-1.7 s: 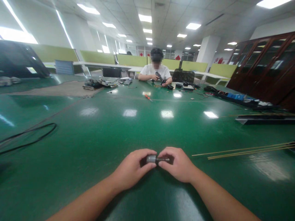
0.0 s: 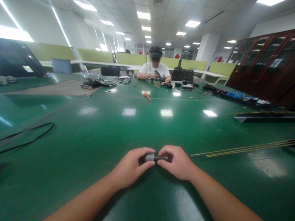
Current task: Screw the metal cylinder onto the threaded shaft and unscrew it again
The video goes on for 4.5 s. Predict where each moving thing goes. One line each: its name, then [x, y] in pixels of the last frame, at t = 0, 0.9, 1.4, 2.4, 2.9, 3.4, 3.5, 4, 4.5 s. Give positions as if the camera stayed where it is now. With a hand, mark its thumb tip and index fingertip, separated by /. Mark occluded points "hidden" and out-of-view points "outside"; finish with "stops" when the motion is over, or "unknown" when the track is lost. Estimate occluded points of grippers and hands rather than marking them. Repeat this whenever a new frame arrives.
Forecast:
small dark nut: [156, 158] [156, 157] [156, 157] [157, 155] [158, 155] [159, 154] [160, 154] [161, 154] [161, 153]
right hand: [159, 162]/[159, 160] [160, 162]/[159, 159] [161, 160]/[160, 159] [162, 159]/[161, 158] [162, 158]/[162, 157] stops

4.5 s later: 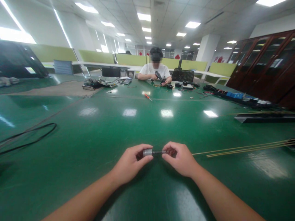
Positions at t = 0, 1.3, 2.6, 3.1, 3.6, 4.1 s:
metal cylinder with threaded shaft: [150, 152] [151, 153] [142, 146] [128, 144] hidden hidden
small dark nut: [162, 152] [164, 152] [168, 148] [168, 150] [167, 151] [156, 175]
left hand: [153, 156]/[154, 150] [153, 157]/[154, 151] [146, 149]/[143, 144] [135, 151]/[124, 144] unknown
right hand: [164, 156]/[163, 155] [165, 156]/[164, 154] [168, 151]/[168, 149] [168, 153]/[167, 151] [167, 155]/[166, 153] [155, 182]/[153, 175]

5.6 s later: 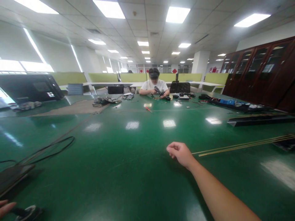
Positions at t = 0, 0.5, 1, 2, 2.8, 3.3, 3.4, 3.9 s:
metal cylinder with threaded shaft: [29, 213] [79, 182] [106, 166] [158, 156] stops
right hand: [166, 149]/[167, 151] [166, 148]/[168, 152] [168, 145]/[169, 151] [162, 162]/[161, 155] [162, 160]/[160, 158] stops

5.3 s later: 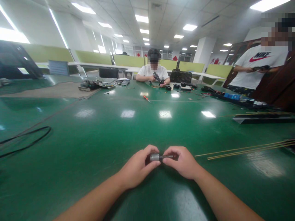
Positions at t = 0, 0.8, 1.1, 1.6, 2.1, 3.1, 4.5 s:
metal cylinder with threaded shaft: [157, 157] [157, 157] [157, 156] [157, 156] [156, 156] [155, 155] [150, 151]
left hand: [159, 162]/[160, 156] [158, 161]/[159, 155] [158, 160]/[159, 155] [159, 160]/[159, 155] [158, 159]/[159, 154] [157, 158]/[158, 153] [153, 152]/[151, 150]
right hand: [164, 161]/[164, 160] [164, 160]/[165, 160] [164, 159]/[165, 160] [164, 159]/[165, 159] [165, 159]/[166, 159] [165, 158]/[166, 158] [164, 154]/[165, 155]

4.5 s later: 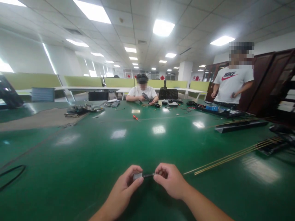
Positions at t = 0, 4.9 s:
right hand: [154, 177]/[156, 178] [153, 177]/[150, 172]

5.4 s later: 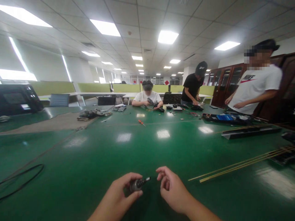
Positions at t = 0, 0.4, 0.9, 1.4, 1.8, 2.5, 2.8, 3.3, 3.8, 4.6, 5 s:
metal cylinder with threaded shaft: [138, 184] [143, 193] stops
small dark nut: [142, 182] [147, 192] [149, 194] stops
left hand: [140, 190]/[143, 181] [144, 201]/[146, 189] [146, 202]/[147, 194] [147, 203]/[148, 195] [147, 203]/[148, 195] [147, 203]/[148, 195] [148, 202]/[148, 194] [147, 201]/[148, 194] [147, 202]/[148, 194] [147, 201]/[148, 193] [147, 199]/[148, 192]
right hand: [164, 192]/[156, 175] [162, 199]/[155, 180] [155, 202]/[151, 193] [152, 202]/[149, 196] [152, 202]/[149, 198] [152, 201]/[150, 198] [152, 200]/[150, 198] [152, 200]/[151, 198] [152, 200]/[151, 198] [152, 199]/[153, 198] [153, 198]/[153, 197]

